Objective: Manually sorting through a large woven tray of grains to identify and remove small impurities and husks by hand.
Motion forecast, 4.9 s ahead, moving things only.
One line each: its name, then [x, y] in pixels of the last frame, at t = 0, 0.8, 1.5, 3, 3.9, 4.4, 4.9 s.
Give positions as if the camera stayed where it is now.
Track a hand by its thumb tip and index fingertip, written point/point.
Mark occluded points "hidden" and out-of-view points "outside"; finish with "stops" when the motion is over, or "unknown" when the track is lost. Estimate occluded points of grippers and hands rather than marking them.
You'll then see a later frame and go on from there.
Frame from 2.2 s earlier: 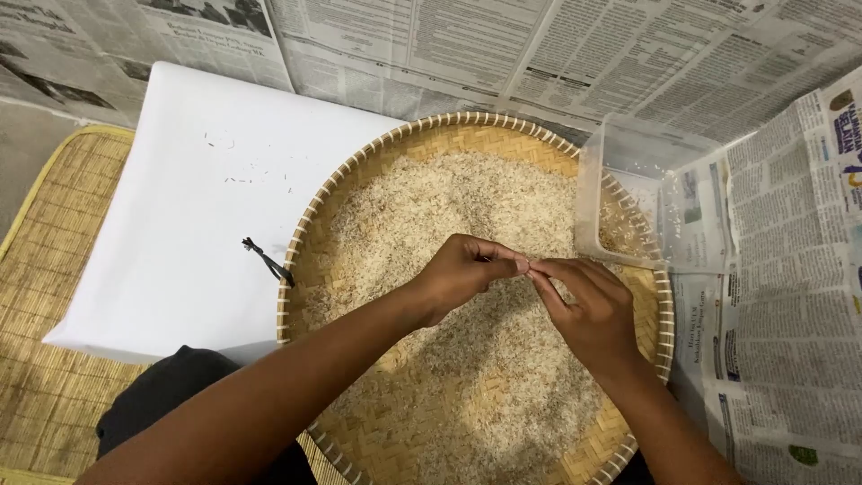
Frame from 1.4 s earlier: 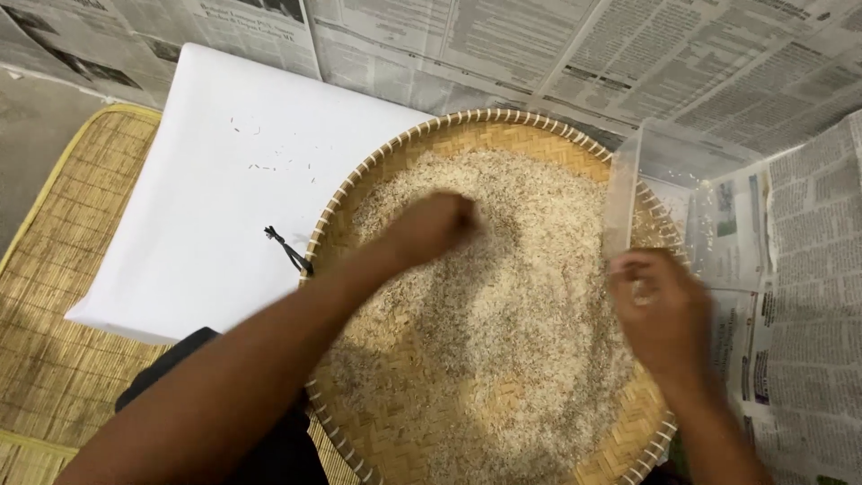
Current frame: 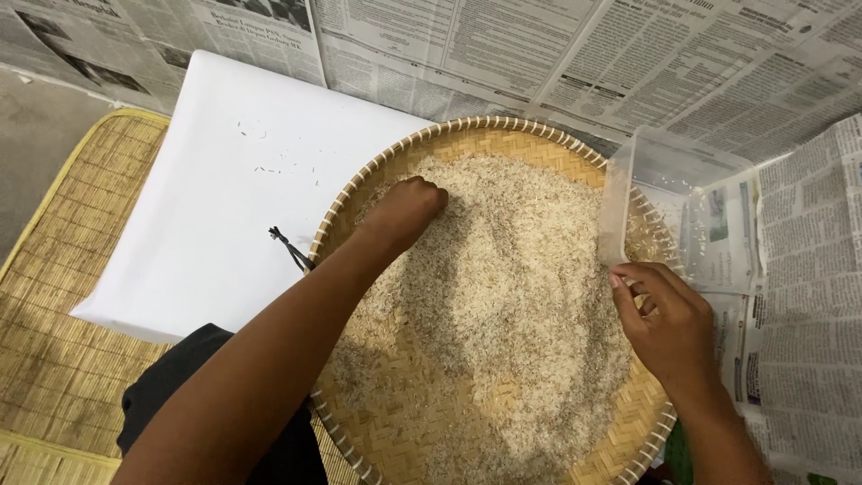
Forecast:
left hand: [431, 209]/[435, 213] [546, 291]/[553, 291] [543, 309]/[551, 305] [533, 299]/[542, 272] [517, 304]/[525, 294] [422, 187]/[424, 194] [422, 197]/[425, 206]
right hand: [620, 287]/[620, 270] [572, 297]/[568, 282] [564, 307]/[559, 304] [562, 300]/[557, 295] [611, 282]/[615, 272] [667, 265]/[670, 267] [649, 272]/[654, 275]

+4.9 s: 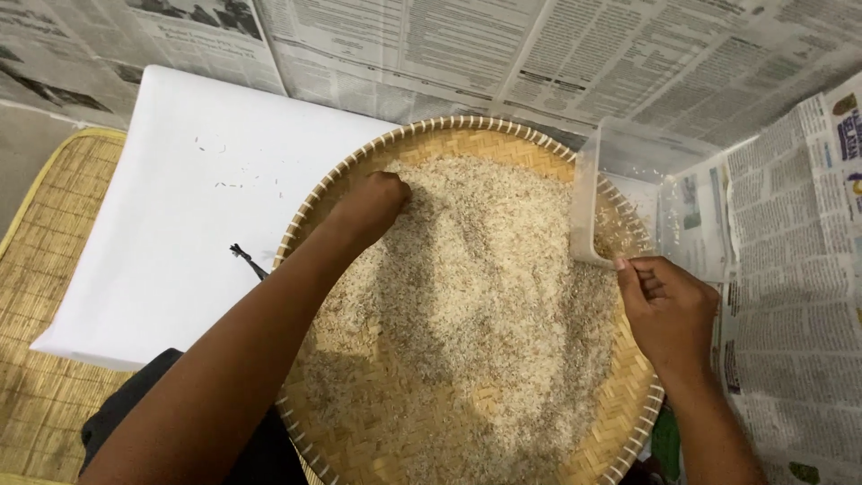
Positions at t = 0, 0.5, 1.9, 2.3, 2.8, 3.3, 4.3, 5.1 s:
left hand: [395, 202]/[398, 212] [406, 191]/[413, 192] [526, 284]/[530, 256] [525, 283]/[529, 259] [463, 239]/[483, 228] [342, 178]/[340, 174] [336, 209]/[344, 201] [517, 306]/[516, 313]
right hand: [625, 267]/[629, 269] [612, 277]/[613, 268] [552, 287]/[549, 285] [551, 287]/[547, 285] [648, 248]/[645, 247] [656, 255]/[661, 237] [644, 258]/[651, 241] [536, 321]/[539, 293]

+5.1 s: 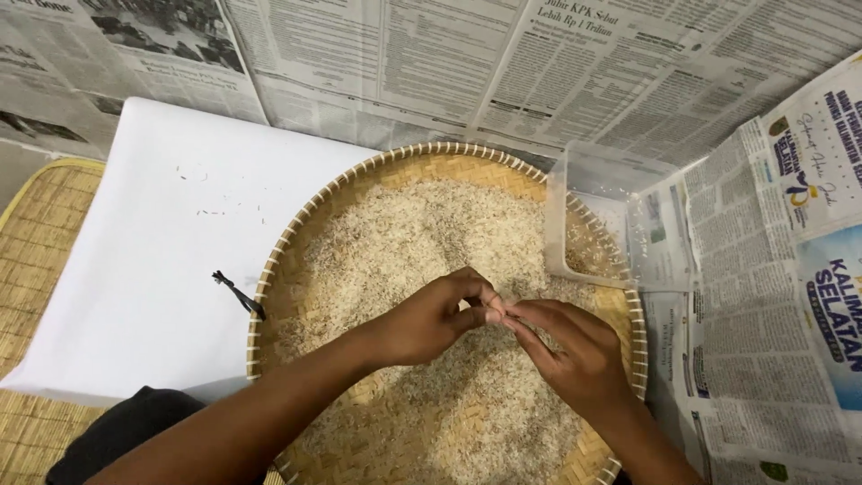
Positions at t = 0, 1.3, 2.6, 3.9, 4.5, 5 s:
left hand: [494, 316]/[494, 323] [384, 241]/[386, 233] [419, 246]/[427, 249] [394, 235]/[393, 230] [396, 235]/[397, 230] [481, 353]/[484, 344]
right hand: [513, 331]/[514, 303] [616, 263]/[618, 246] [581, 284]/[579, 267] [624, 265]/[627, 251] [616, 270]/[618, 255] [514, 317]/[505, 308]

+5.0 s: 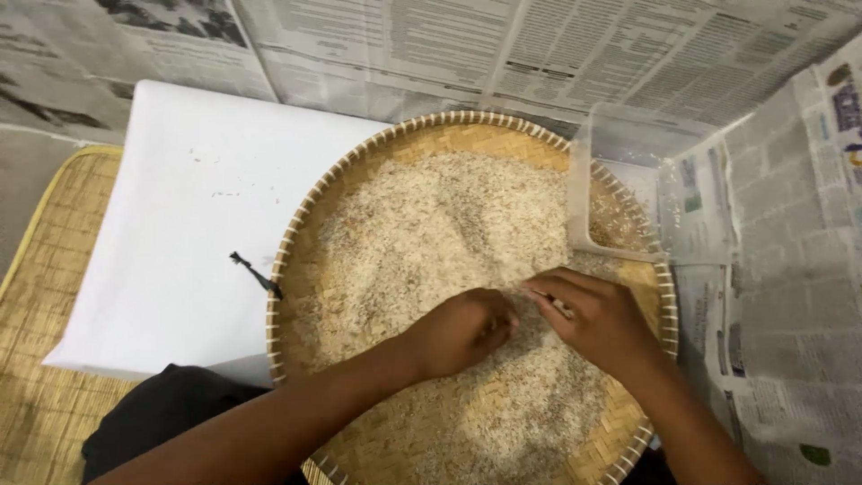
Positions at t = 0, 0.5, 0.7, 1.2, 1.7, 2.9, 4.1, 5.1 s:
left hand: [505, 336]/[509, 327] [402, 225]/[404, 222] [408, 224]/[410, 223] [417, 237]/[416, 235] [456, 246]/[460, 240] [505, 298]/[507, 291] [381, 202]/[381, 206] [501, 298]/[500, 297]
right hand: [540, 299]/[530, 290] [546, 317]/[537, 311] [547, 319]/[540, 311] [545, 318]/[540, 311] [550, 302]/[537, 288] [562, 283]/[556, 271] [645, 240]/[650, 231] [536, 298]/[528, 287]

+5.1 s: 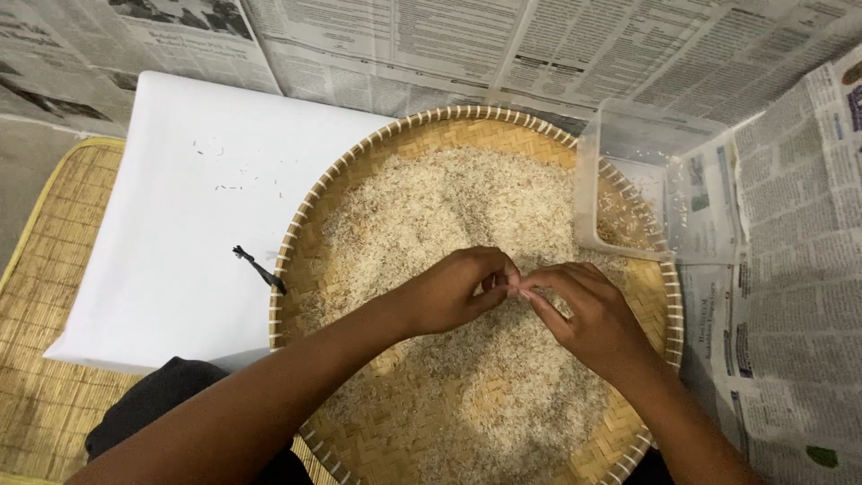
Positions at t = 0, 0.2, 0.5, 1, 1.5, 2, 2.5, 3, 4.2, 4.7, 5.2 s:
left hand: [503, 294]/[502, 293] [495, 302]/[493, 298] [397, 226]/[388, 246] [408, 211]/[400, 215] [412, 207]/[414, 198] [422, 214]/[422, 204] [419, 213]/[425, 200] [508, 264]/[516, 267] [411, 209]/[410, 202] [403, 199]/[407, 192] [410, 198]/[408, 203]
right hand: [539, 294]/[530, 283] [531, 301]/[523, 291] [659, 232]/[662, 224] [672, 232]/[674, 220] [656, 239]/[660, 224] [654, 243]/[656, 229] [647, 247]/[648, 233] [544, 288]/[535, 274] [656, 235]/[665, 235] [652, 236]/[659, 235] [647, 241]/[652, 234]

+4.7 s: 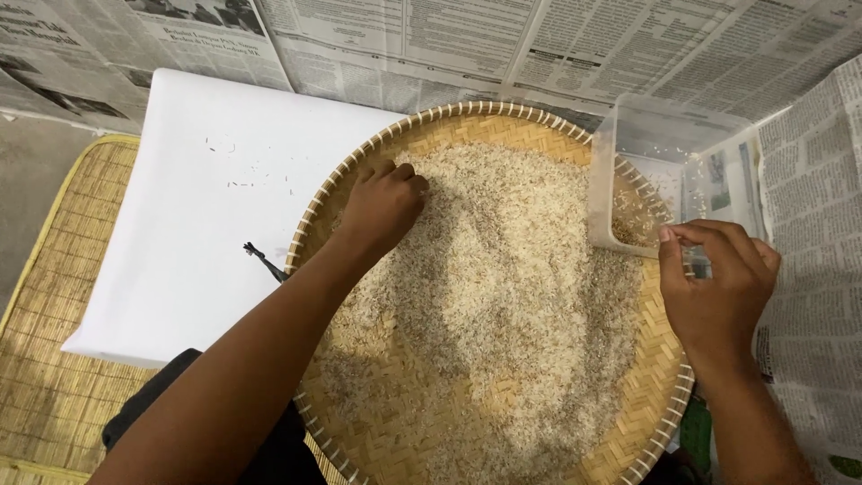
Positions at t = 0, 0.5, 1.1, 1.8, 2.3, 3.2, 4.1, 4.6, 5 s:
left hand: [414, 197]/[418, 190] [421, 196]/[419, 201] [422, 198]/[420, 200] [405, 191]/[407, 204] [418, 196]/[413, 206] [532, 278]/[535, 282] [517, 302]/[515, 303] [365, 192]/[354, 202] [347, 221]/[364, 212]
right hand: [667, 237]/[674, 236] [662, 242]/[667, 235] [659, 243]/[662, 235] [654, 247]/[657, 239] [650, 244]/[654, 238] [556, 288]/[549, 272] [557, 295]/[554, 287] [684, 194]/[697, 183] [627, 266]/[628, 249]

